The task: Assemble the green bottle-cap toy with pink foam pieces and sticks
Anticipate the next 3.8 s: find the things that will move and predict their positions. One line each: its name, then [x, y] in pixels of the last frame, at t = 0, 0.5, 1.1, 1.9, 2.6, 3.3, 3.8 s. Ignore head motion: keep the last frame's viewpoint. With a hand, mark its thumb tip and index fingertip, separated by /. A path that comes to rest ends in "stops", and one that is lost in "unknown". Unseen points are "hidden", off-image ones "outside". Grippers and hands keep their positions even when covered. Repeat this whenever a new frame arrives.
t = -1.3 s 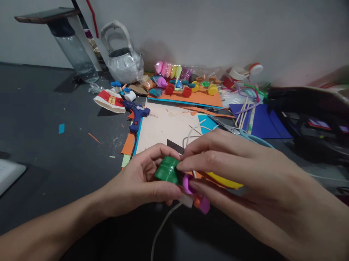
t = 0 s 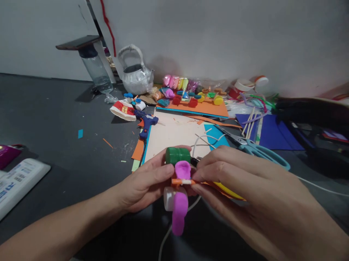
green bottle-cap toy with pink foam pieces: [179, 187] [173, 192] [174, 196] [178, 199] stops
left hand: [179, 166]/[190, 154] [174, 161]/[194, 158] [176, 165]/[190, 171] [185, 174]/[195, 181] [186, 167]/[195, 190] [185, 170]/[196, 178] [187, 172]/[199, 178]
right hand: [193, 187]/[193, 191] [197, 180]/[191, 182] [199, 192]/[198, 204] [193, 180]/[196, 187] [195, 184]/[193, 191] [199, 186]/[200, 188] [195, 186]/[194, 186]

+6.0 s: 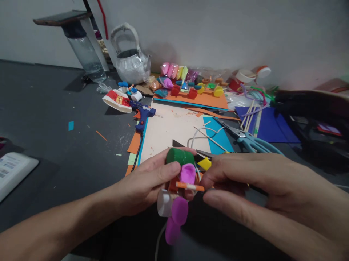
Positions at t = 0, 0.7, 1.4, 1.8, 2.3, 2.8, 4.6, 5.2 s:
green bottle-cap toy with pink foam pieces: [178, 189] [174, 189] [173, 192] [173, 192] [172, 191] [172, 191] [178, 196] [171, 184]
left hand: [184, 159]/[196, 155] [180, 155]/[197, 158] [182, 160]/[187, 159] [183, 159]/[184, 157] [185, 161]/[189, 176] [183, 162]/[191, 177] [185, 159]/[195, 180] [184, 155]/[188, 166]
right hand: [198, 188]/[202, 191] [209, 186]/[205, 192] [199, 173]/[208, 184] [196, 177]/[206, 183] [203, 180]/[204, 193] [204, 183]/[199, 196] [203, 183]/[192, 179] [201, 164]/[189, 167]

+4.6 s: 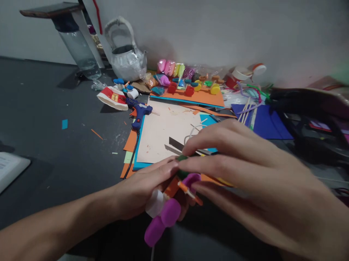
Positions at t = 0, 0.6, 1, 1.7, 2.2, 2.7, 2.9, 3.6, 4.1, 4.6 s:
green bottle-cap toy with pink foam pieces: [172, 192] [166, 180] [166, 181] [169, 184] [169, 185] [167, 183] [162, 176] [155, 162] [143, 146] [153, 157]
yellow utility knife: [201, 154] [201, 154] [201, 154] [201, 154] [201, 154] [201, 154] [201, 154] [201, 154] [207, 162] [239, 153]
left hand: [181, 156]/[190, 177] [179, 151]/[184, 163] [177, 147]/[183, 162] [178, 154]/[188, 165] [178, 155]/[187, 165] [172, 147]/[186, 168] [166, 136]/[182, 184] [166, 139]/[169, 161] [154, 130]/[158, 138] [158, 127]/[166, 150]
right hand: [197, 179]/[187, 175] [195, 160]/[183, 163] [194, 158]/[182, 160] [196, 161]/[192, 163] [191, 160]/[193, 168] [194, 156]/[192, 161] [200, 148]/[195, 146] [206, 146]/[202, 148] [213, 163]/[217, 165] [239, 164]/[233, 159]

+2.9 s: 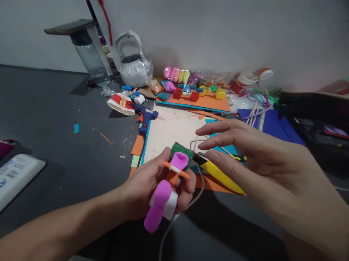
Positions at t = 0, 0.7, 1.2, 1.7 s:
green bottle-cap toy with pink foam pieces: [171, 181] [164, 168] [153, 152] [163, 162]
yellow utility knife: [210, 168] [210, 168] [212, 168] [240, 163]
left hand: [174, 142]/[191, 190] [174, 146]/[177, 167] [162, 136]/[166, 144] [167, 134]/[174, 156]
right hand: [208, 156]/[204, 153] [213, 152]/[209, 154] [220, 170]/[224, 171] [248, 172]/[242, 166]

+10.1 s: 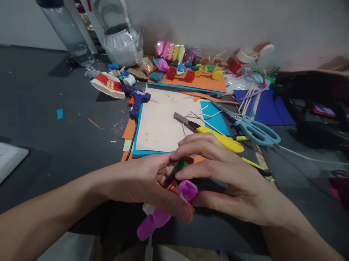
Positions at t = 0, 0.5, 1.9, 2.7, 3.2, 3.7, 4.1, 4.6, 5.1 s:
green bottle-cap toy with pink foam pieces: [172, 192] [172, 191] [172, 188] [170, 139] [185, 132] [195, 142] [188, 145] [192, 146] [188, 146]
left hand: [201, 222]/[196, 181] [200, 228]/[193, 187] [198, 224]/[209, 173] [158, 119]/[169, 123] [165, 124]/[169, 111] [167, 143]/[179, 135] [165, 140]/[171, 139] [159, 142]/[168, 124] [158, 128]/[163, 120]

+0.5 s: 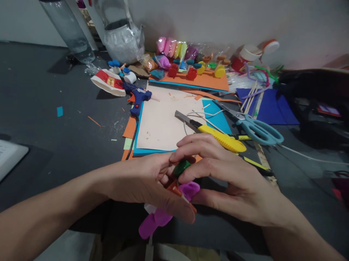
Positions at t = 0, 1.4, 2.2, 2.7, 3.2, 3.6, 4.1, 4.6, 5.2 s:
green bottle-cap toy with pink foam pieces: [174, 191] [174, 188] [172, 138] [188, 131] [198, 141] [191, 144] [195, 145] [192, 145] [186, 149]
left hand: [204, 231]/[196, 187] [202, 226]/[213, 174] [160, 118]/[171, 122] [168, 122]/[172, 110] [169, 142]/[182, 134] [167, 139]/[174, 138] [162, 141]/[173, 122] [160, 126]/[166, 118] [160, 132]/[164, 138]

